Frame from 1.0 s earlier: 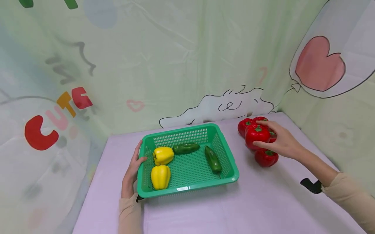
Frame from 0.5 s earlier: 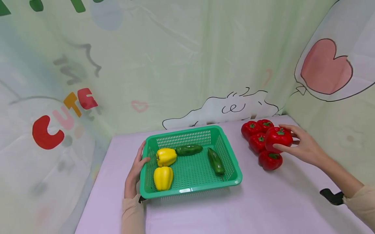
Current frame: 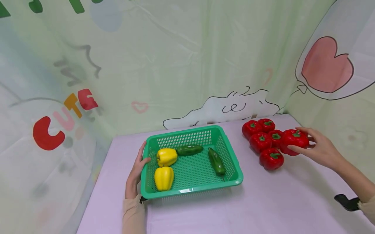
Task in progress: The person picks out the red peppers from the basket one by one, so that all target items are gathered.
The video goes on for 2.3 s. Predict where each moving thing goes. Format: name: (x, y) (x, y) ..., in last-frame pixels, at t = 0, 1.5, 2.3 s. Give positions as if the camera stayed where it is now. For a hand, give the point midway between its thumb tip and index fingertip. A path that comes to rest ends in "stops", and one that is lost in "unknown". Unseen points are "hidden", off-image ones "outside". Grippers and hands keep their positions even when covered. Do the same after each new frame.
red bell pepper: (294, 142) (298, 153) (292, 154)
right hand: (301, 138) (307, 150) (303, 147)

